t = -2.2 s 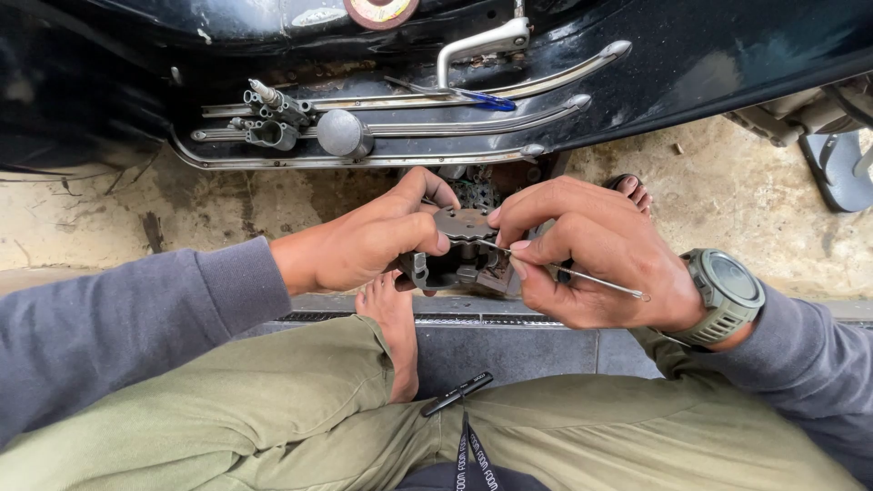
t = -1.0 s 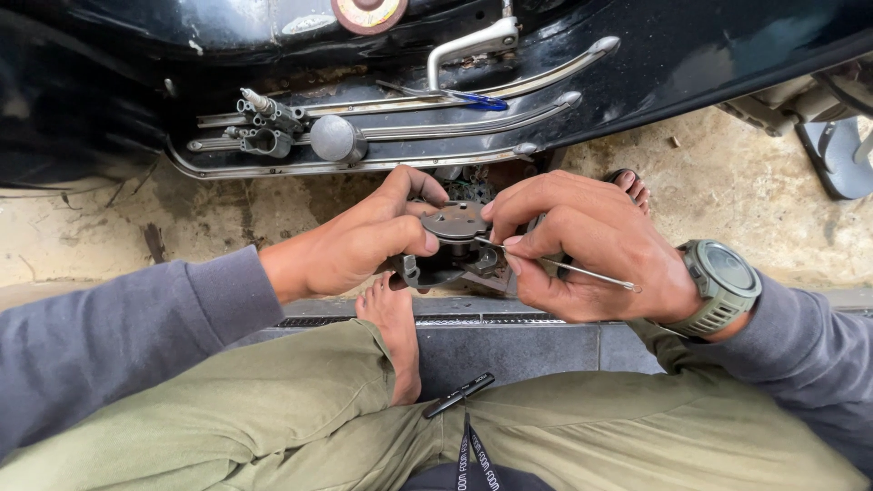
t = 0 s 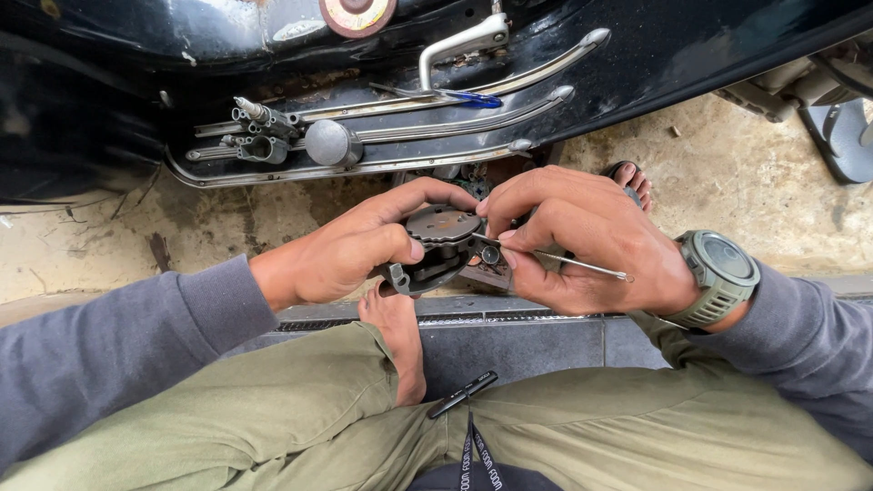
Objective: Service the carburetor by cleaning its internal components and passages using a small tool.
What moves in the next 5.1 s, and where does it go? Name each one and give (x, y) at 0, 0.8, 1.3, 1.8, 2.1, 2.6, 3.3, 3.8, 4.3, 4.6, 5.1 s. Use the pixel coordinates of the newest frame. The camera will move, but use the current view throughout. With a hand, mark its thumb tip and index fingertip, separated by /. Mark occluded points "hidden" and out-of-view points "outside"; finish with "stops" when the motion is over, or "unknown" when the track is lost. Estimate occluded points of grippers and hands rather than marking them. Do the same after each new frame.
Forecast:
round gray metal engine part with plate: (442, 235) (440, 233) (440, 232) (438, 232) (438, 231) (438, 226) (444, 222) (442, 219) (440, 220) (440, 216) (441, 212)
thin metal rod tool: (551, 256) (545, 256) (545, 257) (543, 257) (542, 256) (543, 251) (534, 253) (512, 257) (509, 249) (513, 247) (524, 243)
left hand: (413, 250)/(476, 208) (412, 247)/(468, 205) (411, 244)/(467, 198) (413, 241)/(433, 215) (416, 240)/(423, 217) (415, 236)/(416, 213) (424, 228)/(420, 202) (424, 227)/(427, 197) (429, 222)/(426, 198) (420, 218)/(425, 195) (411, 228)/(426, 195)
right hand: (504, 254)/(517, 251) (503, 253)/(509, 249) (502, 255)/(508, 251) (497, 260)/(505, 252) (499, 254)/(506, 251) (502, 249)/(512, 248) (495, 248)/(510, 249) (475, 258)/(476, 249) (471, 250)/(476, 239) (475, 244)/(481, 240) (500, 244)/(506, 235)

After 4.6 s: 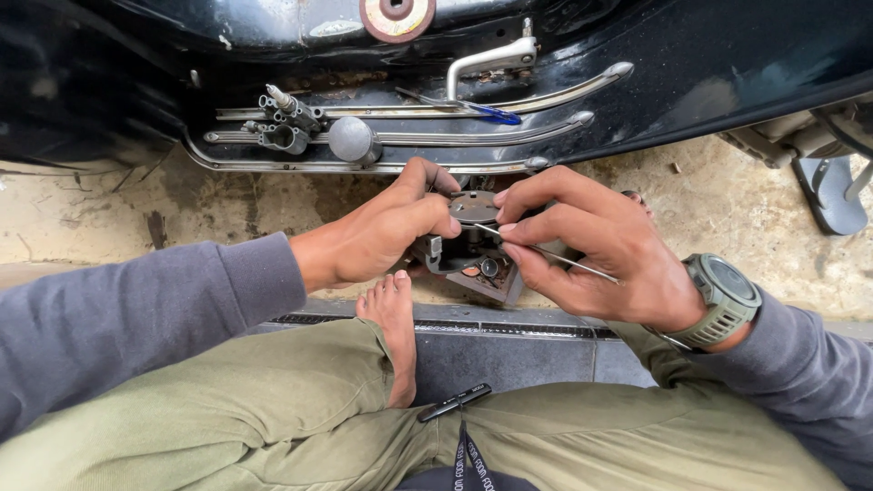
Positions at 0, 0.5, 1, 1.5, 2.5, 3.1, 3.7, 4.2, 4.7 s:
round gray metal engine part with plate: (472, 218) (473, 215) (478, 209) (478, 212) (485, 198) (475, 205) stops
thin metal rod tool: (546, 252) (555, 250) (556, 247) (553, 250) (527, 240) hidden hidden (509, 249) (536, 250)
left hand: (450, 218)/(452, 198) (440, 227)/(453, 198) (437, 224)/(460, 184) (443, 221)/(458, 193) (471, 236)/(476, 160) (475, 257)/(469, 151) (474, 260)/(474, 151) (460, 243)/(476, 168) (454, 230)/(488, 176)
right hand: (509, 247)/(515, 243) (532, 250)/(539, 240) (536, 240)/(556, 245) (531, 244)/(550, 246) (524, 248)/(545, 248) (509, 285)/(537, 275) (498, 286)/(509, 264) (524, 271)/(541, 265) (525, 250)/(548, 255)

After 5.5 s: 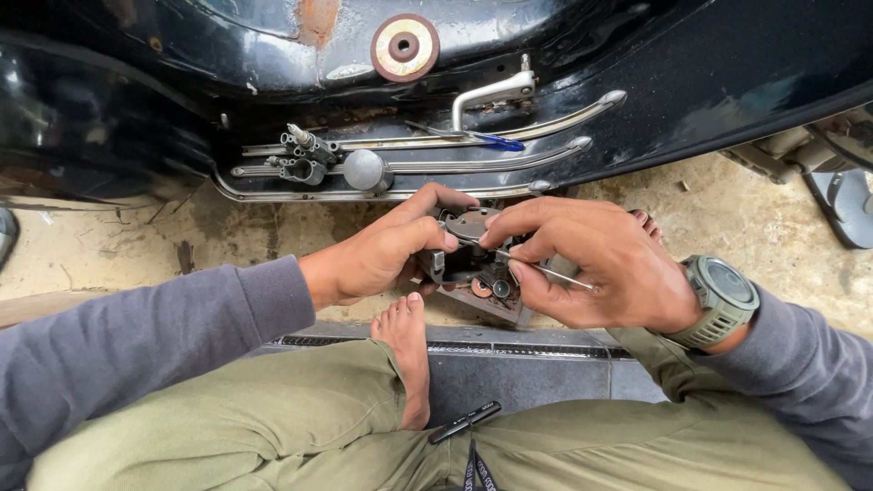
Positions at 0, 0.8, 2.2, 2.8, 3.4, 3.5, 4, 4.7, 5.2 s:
round gray metal engine part with plate: (468, 235) (473, 223) (512, 162) (526, 186) (532, 202) (530, 200) (533, 195) (536, 199) (532, 204)
thin metal rod tool: (535, 266) (556, 266) (633, 156) (650, 196) (639, 222) (639, 214) (645, 208) (643, 214) (641, 208)
left hand: (446, 239)/(472, 216) (463, 222)/(491, 196) (494, 193)/(527, 113) (501, 213)/(546, 127) (509, 224)/(552, 156) (513, 214)/(553, 154) (523, 216)/(537, 164) (526, 220)/(543, 154) (524, 221)/(544, 150)
right hand: (514, 264)/(523, 264) (523, 264)/(504, 240) (574, 150)/(575, 143) (588, 185)/(587, 179) (580, 213)/(580, 207) (587, 205)/(584, 196) (584, 205)/(585, 195) stops

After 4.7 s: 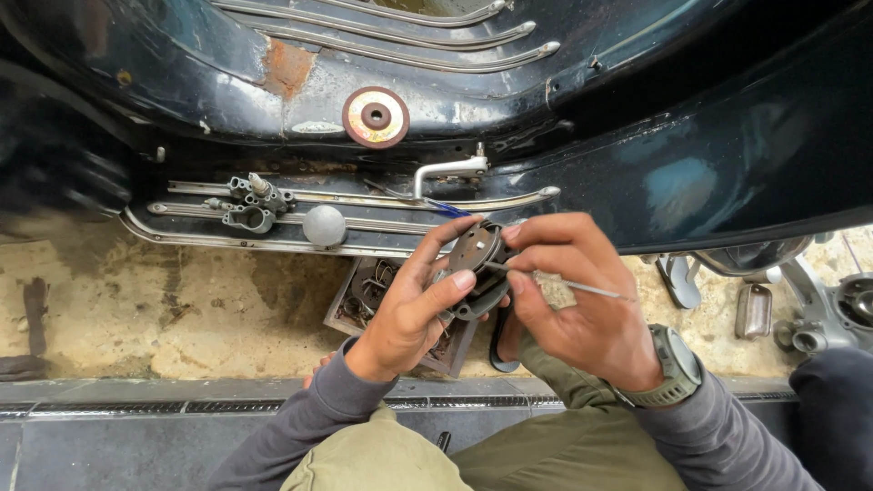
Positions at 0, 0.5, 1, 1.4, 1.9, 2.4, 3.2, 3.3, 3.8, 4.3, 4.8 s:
round gray metal engine part with plate: (477, 261) (475, 265) (475, 268) (468, 265) (464, 271) (461, 271) (457, 266) (456, 268) (452, 274) stops
thin metal rod tool: (562, 282) (560, 277) (561, 274) (565, 282) (568, 279) (560, 290) (538, 320) (540, 320) (528, 330) (534, 323) (530, 313)
left hand: (468, 277)/(477, 221) (468, 279)/(479, 218) (464, 284)/(478, 237) (470, 292)/(472, 227) (473, 307)/(465, 240) (469, 304)/(460, 233) (452, 300)/(458, 230) (448, 301)/(458, 230) (445, 306)/(459, 234) (449, 310)/(453, 237) (464, 323)/(443, 252)
right hand: (517, 274)/(513, 266) (517, 274)/(516, 266) (520, 272)/(518, 264) (524, 282)/(519, 274) (524, 282)/(521, 274) (516, 286)/(512, 277) (505, 310)/(497, 298) (510, 310)/(501, 295) (503, 321)/(491, 302) (502, 308)/(494, 292) (499, 294)/(494, 282)

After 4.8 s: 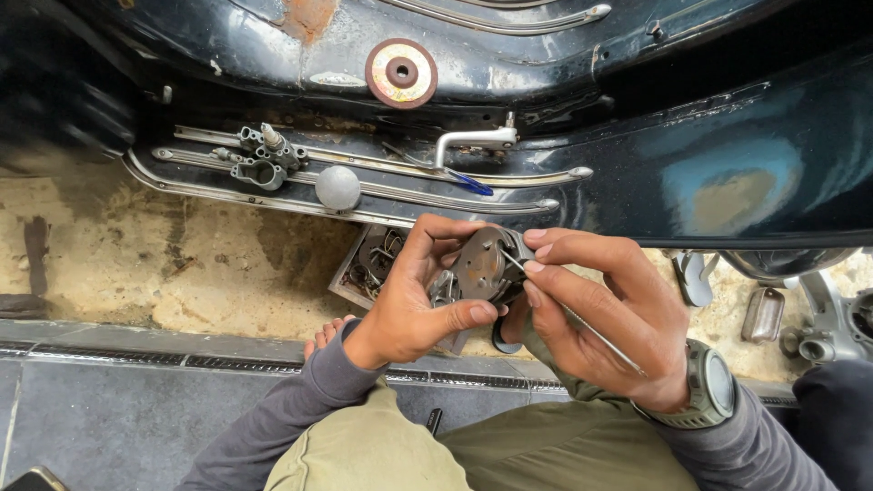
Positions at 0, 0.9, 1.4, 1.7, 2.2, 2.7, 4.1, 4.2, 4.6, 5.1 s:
round gray metal engine part with plate: (482, 266) (483, 263) (484, 265) (485, 265) (486, 266) (484, 265) (476, 267) (477, 267) (480, 277) (475, 294)
thin metal rod tool: (573, 312) (566, 300) (568, 294) (569, 300) (573, 302) (573, 299) (628, 285) (623, 285) (619, 270) (591, 272)
left hand: (492, 313)/(475, 234) (490, 305)/(477, 233) (486, 302)/(477, 234) (487, 306)/(478, 237) (492, 312)/(479, 236) (490, 308)/(478, 232) (505, 308)/(461, 232) (510, 312)/(458, 238) (515, 319)/(485, 239) (489, 335)/(476, 256)
right hand: (540, 288)/(535, 274) (534, 277)/(529, 262) (536, 269)/(528, 254) (533, 276)/(528, 263) (540, 278)/(534, 265) (541, 275)/(534, 265) (573, 263)/(574, 260) (568, 265)/(567, 261) (571, 263)/(572, 260) (546, 274)/(543, 265)

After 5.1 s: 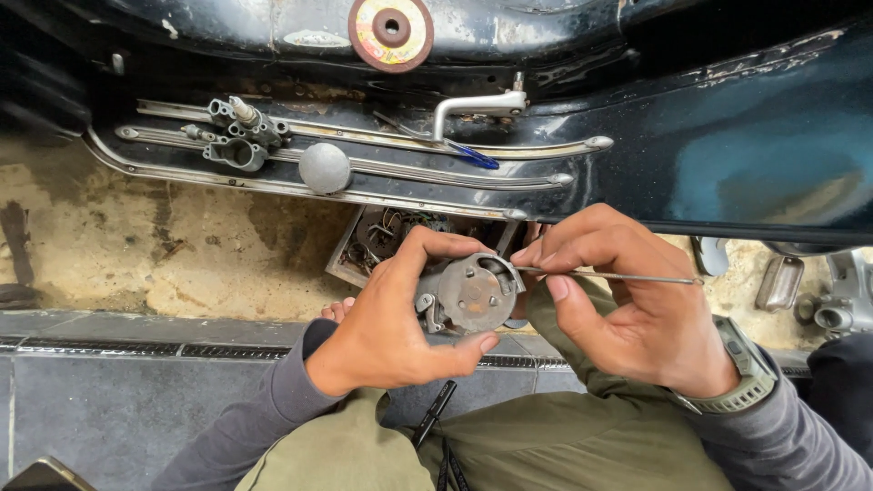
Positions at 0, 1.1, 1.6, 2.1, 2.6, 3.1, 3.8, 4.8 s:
round gray metal engine part with plate: (472, 293) (471, 301) (473, 307) (474, 313) (474, 315) (469, 314) (468, 314) (469, 321)
thin metal rod tool: (608, 276) (569, 303) (565, 307) (570, 310) (559, 316) (554, 314) (552, 316) (544, 306)
left hand: (488, 340)/(473, 248) (479, 342)/(469, 259) (477, 333)/(473, 270) (476, 333)/(472, 271) (478, 340)/(477, 267) (480, 341)/(449, 284) (476, 339)/(455, 282) (474, 340)/(453, 313)
right hand: (554, 277)/(551, 266) (530, 304)/(531, 291) (529, 309)/(526, 293) (529, 309)/(524, 296) (519, 310)/(511, 296) (513, 310)/(510, 301) (515, 311)/(514, 313) (512, 312)/(504, 307)

